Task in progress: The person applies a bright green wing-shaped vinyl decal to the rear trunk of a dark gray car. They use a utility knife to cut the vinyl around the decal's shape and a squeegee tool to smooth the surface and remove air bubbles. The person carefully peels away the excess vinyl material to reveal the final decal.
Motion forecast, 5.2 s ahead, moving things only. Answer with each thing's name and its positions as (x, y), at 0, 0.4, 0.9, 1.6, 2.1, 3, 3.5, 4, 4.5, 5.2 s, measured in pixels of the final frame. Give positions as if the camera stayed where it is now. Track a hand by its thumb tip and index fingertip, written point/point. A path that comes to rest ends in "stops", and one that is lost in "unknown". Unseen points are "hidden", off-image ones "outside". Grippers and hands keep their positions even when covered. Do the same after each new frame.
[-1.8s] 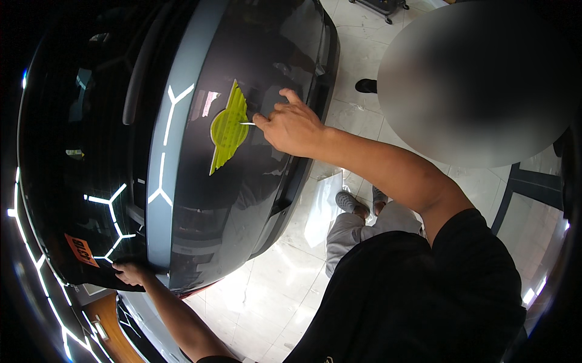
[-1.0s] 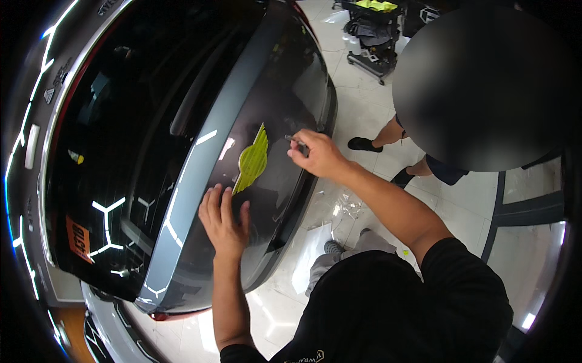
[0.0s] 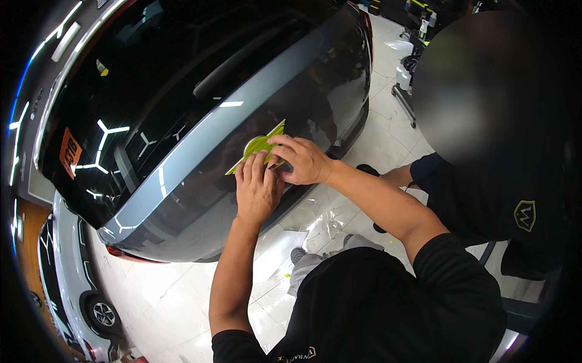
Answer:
slim silver utility knife: (276, 164) (292, 146) (298, 145) (300, 116) (298, 155) (307, 183) (309, 197) (272, 178) (277, 169) (286, 156)
left hand: (279, 179)/(274, 159) (257, 168)/(251, 159) (234, 130)/(223, 146) (207, 109)/(196, 126) (209, 109)/(201, 130) (193, 67)/(182, 87) (208, 97)/(197, 114) (193, 75)/(180, 93) (196, 73)/(185, 90) (195, 82)/(186, 100)
right hand: (279, 170)/(275, 153) (281, 155)/(284, 151) (285, 156)/(286, 157) (284, 134)/(285, 136) (284, 173)/(287, 178) (295, 193)/(296, 197) (299, 203)/(298, 208) (264, 184)/(266, 193) (231, 156)/(233, 165) (274, 159)/(274, 163)

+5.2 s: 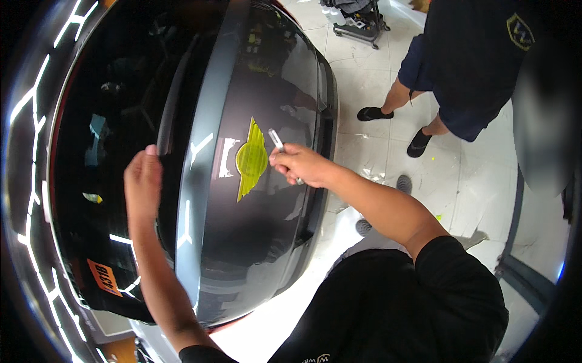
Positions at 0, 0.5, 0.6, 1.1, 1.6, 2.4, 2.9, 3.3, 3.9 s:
slim silver utility knife: (280, 148) (310, 143) (303, 149) (326, 146) hidden hidden (464, 158) (456, 138) (464, 182)
left hand: (153, 146)/(159, 167) (304, 186)/(311, 189) (295, 187)/(303, 189) (316, 204)/(322, 203) (415, 231)/(413, 230) (399, 263)/(384, 262) (277, 175)/(249, 162) (260, 210)/(234, 214) (286, 122)/(247, 111)
right hand: (271, 158)/(275, 162) (308, 155)/(310, 161) (303, 161)/(307, 166) (320, 143)/(320, 155) (402, 185)/(404, 185) (458, 207)/(457, 202) (468, 165)/(468, 162) (460, 142)/(460, 144) (466, 190)/(466, 190)

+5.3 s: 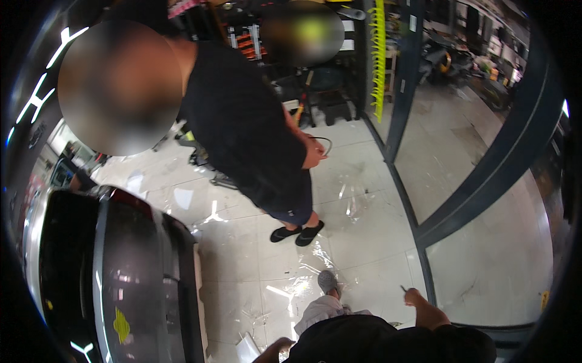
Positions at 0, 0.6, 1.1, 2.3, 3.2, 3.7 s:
slim silver utility knife: (405, 290) (403, 261) hidden (239, 170) (175, 156) hidden
left hand: (299, 340)/(295, 346) (313, 243)/(310, 245) (304, 227)/(302, 231) (232, 222)/(237, 225) (172, 192)/(177, 194) (156, 177)/(159, 180)
right hand: (409, 304)/(410, 303) (403, 268)/(404, 267) (383, 153)/(385, 154) (242, 168)/(244, 169) (176, 155)/(178, 157) (182, 150)/(183, 151)

